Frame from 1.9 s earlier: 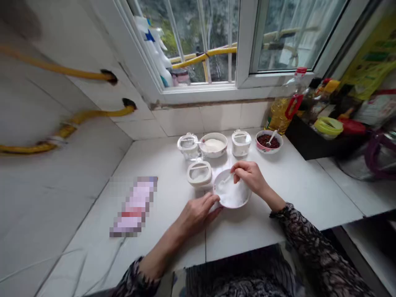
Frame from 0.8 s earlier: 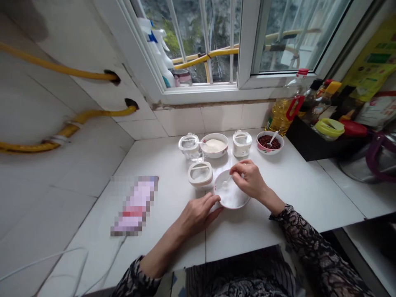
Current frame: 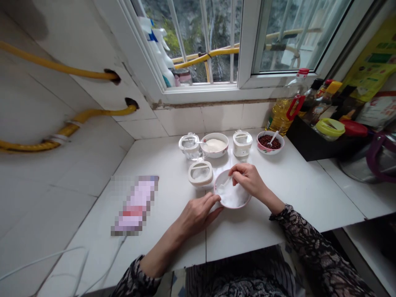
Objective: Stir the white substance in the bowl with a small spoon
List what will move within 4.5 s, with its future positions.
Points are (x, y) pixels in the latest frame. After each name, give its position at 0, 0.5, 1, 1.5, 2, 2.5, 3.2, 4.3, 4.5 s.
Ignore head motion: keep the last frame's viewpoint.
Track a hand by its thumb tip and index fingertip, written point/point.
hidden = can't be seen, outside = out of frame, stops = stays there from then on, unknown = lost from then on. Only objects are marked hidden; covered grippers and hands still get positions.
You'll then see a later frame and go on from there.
small white plastic spoon: (226, 181) (229, 176) (209, 172) (227, 180) (226, 182) (229, 179) (209, 172) (224, 183) (231, 177)
right hand: (234, 174)/(229, 178) (239, 166)/(235, 168) (225, 175)/(213, 175) (233, 173)/(228, 178) (233, 175)/(229, 181) (238, 172)/(233, 174) (225, 173)/(213, 174) (228, 177)/(225, 183) (237, 172)/(230, 176)

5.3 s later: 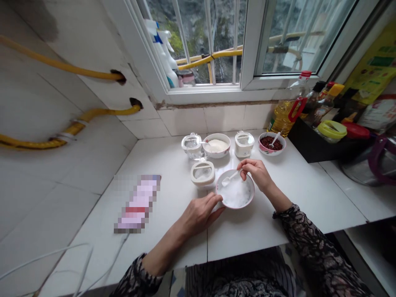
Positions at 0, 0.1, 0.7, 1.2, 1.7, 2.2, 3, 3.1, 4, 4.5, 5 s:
small white plastic spoon: (231, 177) (230, 173) (226, 171) (227, 182) (230, 177) (213, 170) (228, 182) (228, 182) (211, 170) (227, 183) (227, 182)
right hand: (243, 167)/(238, 170) (242, 163)/(237, 166) (239, 167)/(230, 168) (236, 175)/(230, 180) (241, 168)/(236, 170) (226, 171)/(217, 170) (235, 175)/(229, 180) (236, 174)/(230, 180) (225, 173)/(216, 174) (234, 175)/(229, 181) (235, 177)/(229, 181)

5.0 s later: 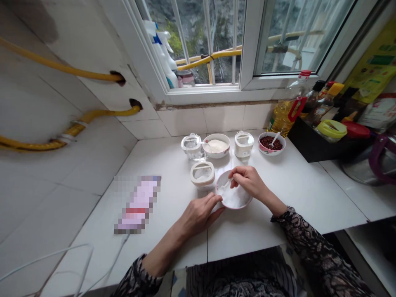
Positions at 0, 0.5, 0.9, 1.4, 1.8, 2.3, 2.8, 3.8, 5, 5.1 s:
small white plastic spoon: (227, 182) (227, 171) (217, 168) (229, 178) (233, 177) (228, 183) (231, 179) (226, 169) (231, 175) (227, 171)
right hand: (235, 178)/(229, 181) (238, 162)/(234, 163) (232, 171)/(222, 171) (236, 172)/(231, 177) (237, 170)/(233, 175) (233, 176)/(228, 181) (239, 172)/(234, 175) (237, 167)/(229, 169) (241, 166)/(237, 168) (240, 163)/(236, 164)

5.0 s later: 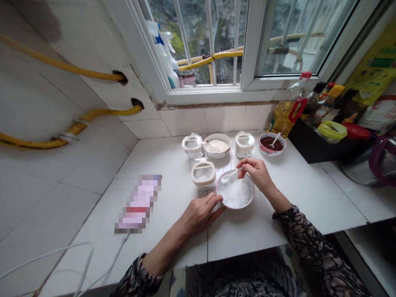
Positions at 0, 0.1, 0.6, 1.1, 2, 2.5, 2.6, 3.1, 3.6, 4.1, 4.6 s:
small white plastic spoon: (231, 175) (228, 171) (224, 167) (230, 180) (228, 181) (227, 183) (229, 181) (228, 172) (218, 168) (231, 179) (227, 182)
right hand: (242, 166)/(237, 168) (240, 163)/(236, 164) (235, 169)/(225, 169) (235, 173)/(231, 178) (235, 174)/(229, 178) (236, 175)/(231, 180) (237, 174)/(232, 177) (239, 164)/(235, 165) (232, 171)/(220, 170) (235, 174)/(230, 178) (236, 176)/(230, 180)

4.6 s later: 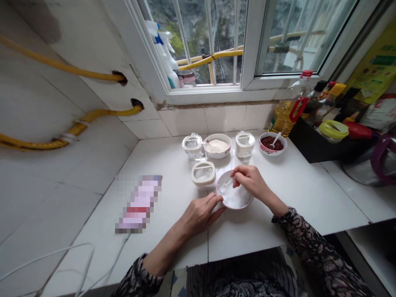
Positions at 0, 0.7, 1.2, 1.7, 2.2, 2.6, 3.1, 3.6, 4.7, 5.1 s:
small white plastic spoon: (227, 182) (216, 166) (232, 175) (230, 181) (231, 181) (228, 183) (231, 180) (217, 166) (227, 183) (230, 180)
right hand: (236, 176)/(231, 179) (229, 170)/(221, 167) (239, 175)/(232, 179) (237, 178)/(231, 182) (238, 175)/(232, 180) (237, 176)/(230, 181) (240, 172)/(235, 175) (231, 169)/(223, 167) (235, 176)/(228, 179) (238, 173)/(234, 175)

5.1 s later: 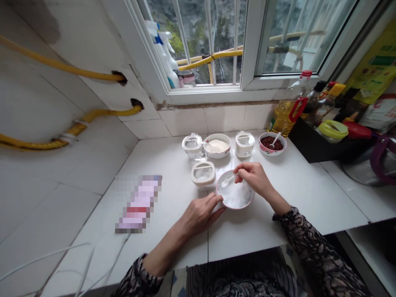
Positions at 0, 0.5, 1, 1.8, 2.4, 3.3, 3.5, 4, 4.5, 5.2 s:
small white plastic spoon: (230, 180) (210, 174) (232, 178) (228, 185) (227, 183) (211, 171) (216, 169) (235, 172) stops
left hand: (223, 207)/(223, 202) (223, 206)/(223, 201) (224, 207)/(223, 201) (223, 207)/(223, 202) (223, 207)/(223, 201) (223, 206)/(224, 201) (222, 206)/(224, 201) (221, 206)/(223, 203) (218, 200)/(221, 201) (233, 211)/(220, 192)
right hand: (239, 173)/(234, 175) (226, 176)/(216, 178) (238, 173)/(233, 176) (233, 180)/(229, 187) (237, 177)/(231, 180) (225, 175)/(215, 175) (228, 173)/(218, 170) (243, 161)/(241, 166) (238, 166)/(236, 170) (239, 166)/(237, 170)

